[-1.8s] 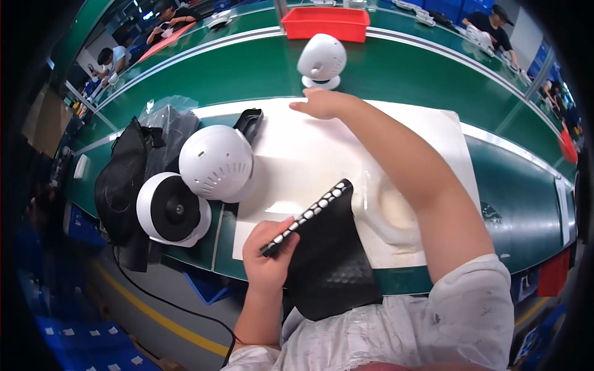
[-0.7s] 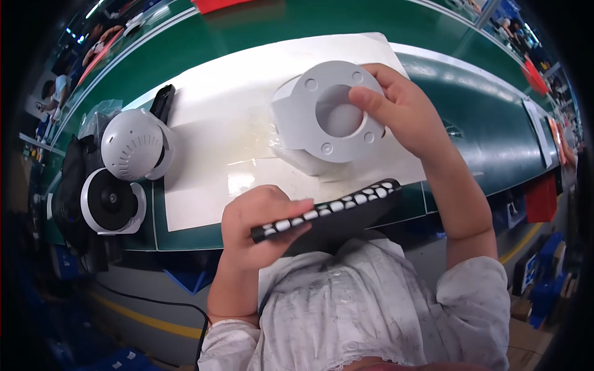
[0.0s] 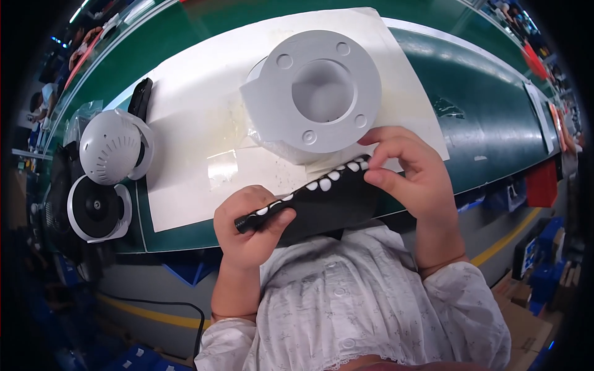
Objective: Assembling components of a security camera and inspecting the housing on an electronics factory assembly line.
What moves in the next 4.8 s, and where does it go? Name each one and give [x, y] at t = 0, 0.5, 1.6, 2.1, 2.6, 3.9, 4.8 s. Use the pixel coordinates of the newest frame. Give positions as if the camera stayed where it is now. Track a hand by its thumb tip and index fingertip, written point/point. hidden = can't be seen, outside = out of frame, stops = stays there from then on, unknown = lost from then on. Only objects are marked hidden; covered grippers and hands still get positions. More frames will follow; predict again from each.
black sheet of adhesive foot pads: [325, 202] [327, 205] [344, 188] [341, 193] [342, 192] [325, 191] [344, 190]
white spherical camera with round base: [314, 97] [314, 97] [308, 94] [296, 102] [293, 101] [316, 96] [313, 94]
round black foot pad: hidden hidden [317, 45] [299, 70] [300, 65] stops
round black foot pad: hidden [381, 154] [379, 42] [277, 5] [274, 14] [349, 50] [349, 50]
left hand: [293, 211]/[273, 211] [302, 211]/[285, 206] [316, 191]/[306, 174] [317, 192]/[305, 175] [318, 191]/[309, 175] [317, 188]/[311, 171] [315, 187]/[306, 177]
right hand: [370, 182]/[369, 162] [350, 194]/[350, 168] [361, 93]/[331, 30] [314, 73]/[251, 19] [320, 74]/[252, 37] [333, 187]/[332, 187] [380, 132]/[373, 119]

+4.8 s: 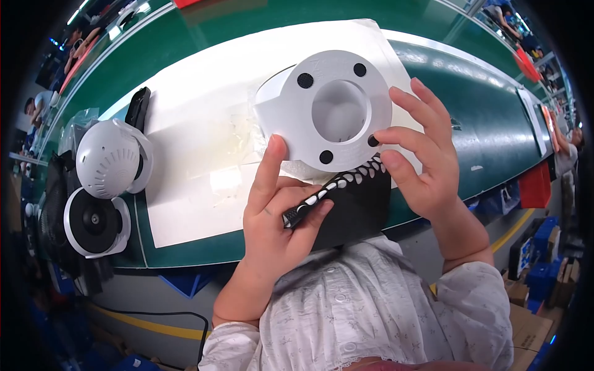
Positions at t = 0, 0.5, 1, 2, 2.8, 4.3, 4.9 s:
black sheet of adhesive foot pads: [351, 206] [352, 208] [354, 208] [356, 209] [320, 182] [308, 171] [321, 165]
white spherical camera with round base: [325, 113] [325, 113] [318, 116] outside outside stops
round black foot pad: [305, 81] [305, 81] [309, 94] hidden hidden hidden hidden
left hand: [322, 204]/[314, 194] [324, 204]/[316, 190] [325, 213]/[318, 195] [334, 230]/[326, 206] [302, 132]/[286, 108] [287, 121]/[272, 95] [285, 99]/[275, 94]
right hand: [387, 150]/[381, 137] [399, 165]/[383, 141] [360, 91]/[348, 98] [323, 27]/[334, 23] [382, 65]/[370, 69] [351, 112]/[353, 75] [349, 83]/[342, 71]

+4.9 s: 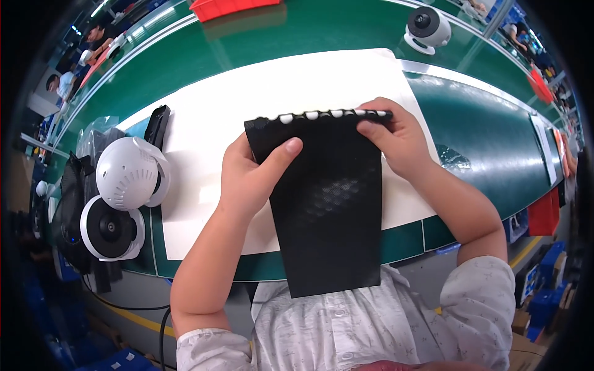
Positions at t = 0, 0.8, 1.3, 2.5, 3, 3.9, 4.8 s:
black sheet of adhesive foot pads: [328, 199] [329, 201] [332, 200] [312, 192] [311, 191] [313, 163] [313, 163]
left hand: [296, 139]/[288, 131] [288, 142]/[280, 136] [295, 150]/[277, 134] [266, 138]/[259, 136] [267, 138]/[261, 136] [347, 226]/[363, 217] [338, 217]/[349, 209]
right hand: [359, 125]/[354, 110] [359, 142]/[360, 112] [363, 138]/[361, 107] [380, 196]/[387, 186] [390, 227]/[404, 217] [352, 200]/[343, 186] [343, 210]/[330, 182]

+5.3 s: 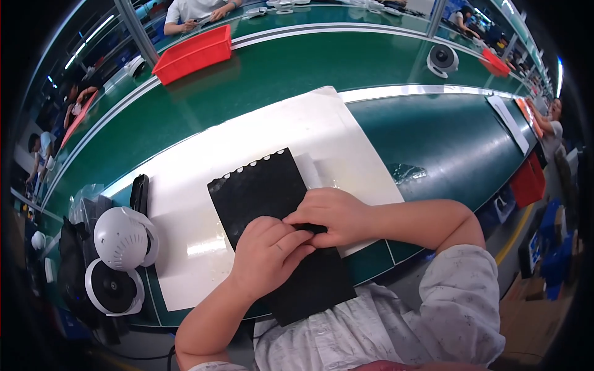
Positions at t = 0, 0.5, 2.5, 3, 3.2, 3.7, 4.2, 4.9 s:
black sheet of adhesive foot pads: [274, 211] [274, 211] [274, 211] [274, 211] [274, 211] [274, 211] [274, 211] [292, 235]
left hand: [306, 250]/[307, 236] [302, 249]/[306, 236] [300, 248]/[305, 237] [300, 249]/[305, 237] [301, 250]/[306, 237] [301, 249]/[306, 237] [297, 250]/[304, 237] [236, 193]/[222, 171]

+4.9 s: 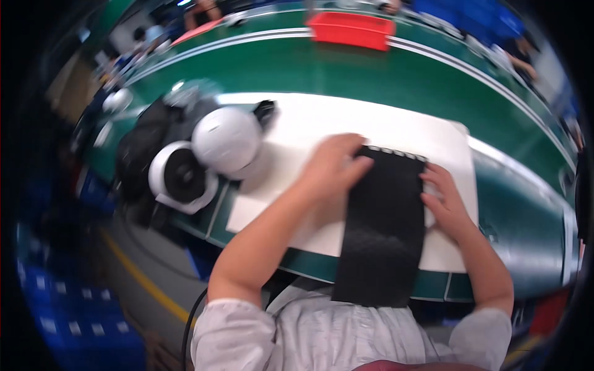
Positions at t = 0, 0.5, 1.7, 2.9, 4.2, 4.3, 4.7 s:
black sheet of adhesive foot pads: [382, 227] [387, 225] [391, 229] [382, 230] [387, 258] [385, 259] [382, 261]
left hand: [365, 164]/[361, 140] [371, 171]/[368, 145] [369, 179]/[366, 146] [340, 241]/[339, 217] [366, 240]/[353, 214] [365, 240]/[351, 214] [361, 239]/[352, 216]
right hand: [425, 199]/[422, 177] [429, 197]/[426, 177] [430, 196]/[428, 178] [431, 176]/[436, 148] [426, 232]/[427, 197] [419, 238]/[419, 207] [415, 238]/[415, 215]

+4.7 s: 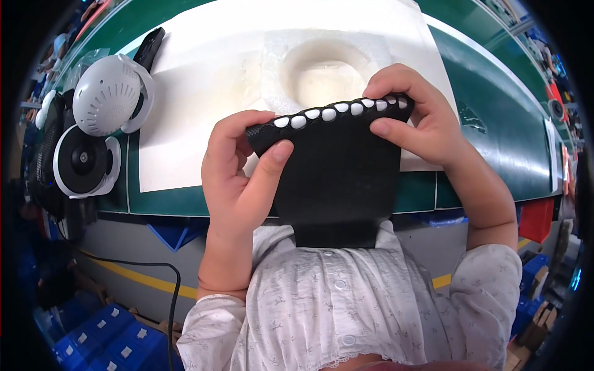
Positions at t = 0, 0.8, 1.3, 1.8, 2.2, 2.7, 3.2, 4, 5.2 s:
black sheet of adhesive foot pads: [336, 172] [333, 168] [334, 172] [336, 175] [334, 178] [309, 168] [307, 167] [327, 148] [340, 113]
left hand: [288, 147]/[264, 117] [288, 135]/[259, 89] [298, 146]/[278, 99] [302, 144]/[280, 97] [300, 146]/[277, 95] [260, 153]/[236, 87] [257, 143]/[217, 87] [295, 77]/[283, 34] [295, 54]/[278, 2]
right hand: [376, 131]/[368, 96] [363, 122]/[358, 88] [369, 125]/[366, 93] [373, 126]/[369, 94] [370, 131]/[371, 95] [347, 116]/[337, 80] [326, 107]/[314, 72] [366, 81]/[370, 38] [414, 43]/[409, 15]

